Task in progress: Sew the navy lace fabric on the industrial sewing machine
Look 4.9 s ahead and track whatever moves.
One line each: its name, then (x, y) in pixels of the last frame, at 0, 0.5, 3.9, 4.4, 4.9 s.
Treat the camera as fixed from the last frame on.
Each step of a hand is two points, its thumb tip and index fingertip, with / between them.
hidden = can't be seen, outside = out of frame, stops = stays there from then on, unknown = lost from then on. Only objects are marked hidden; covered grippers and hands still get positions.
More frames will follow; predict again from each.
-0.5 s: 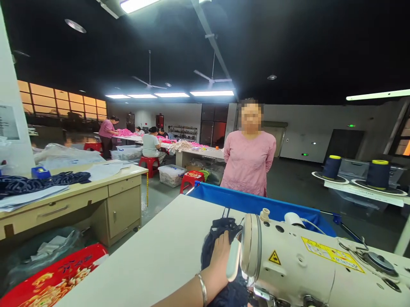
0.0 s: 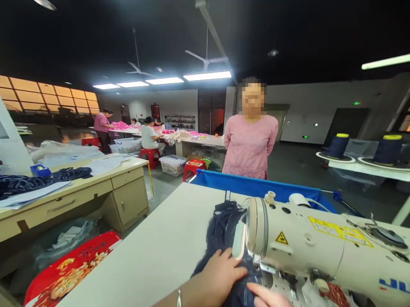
navy lace fabric bundle: (227, 254) (235, 286) (235, 288) stops
left hand: (241, 293)/(248, 278) (248, 283)/(257, 277) (253, 266)/(257, 249) (252, 265)/(258, 264) (253, 265)/(259, 274)

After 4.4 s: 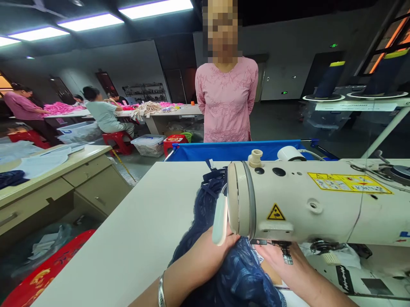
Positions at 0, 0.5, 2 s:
left hand: (238, 237)/(245, 232) (239, 238)/(247, 243) (236, 245)/(245, 239)

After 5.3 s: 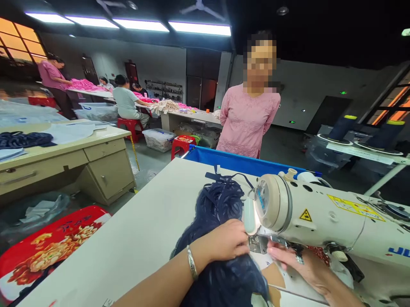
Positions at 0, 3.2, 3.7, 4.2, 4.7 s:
navy lace fabric bundle: (221, 256) (222, 241) (222, 240) (217, 235) (222, 244)
left hand: (250, 254)/(244, 252) (249, 244)/(258, 239) (248, 240)/(255, 240) stops

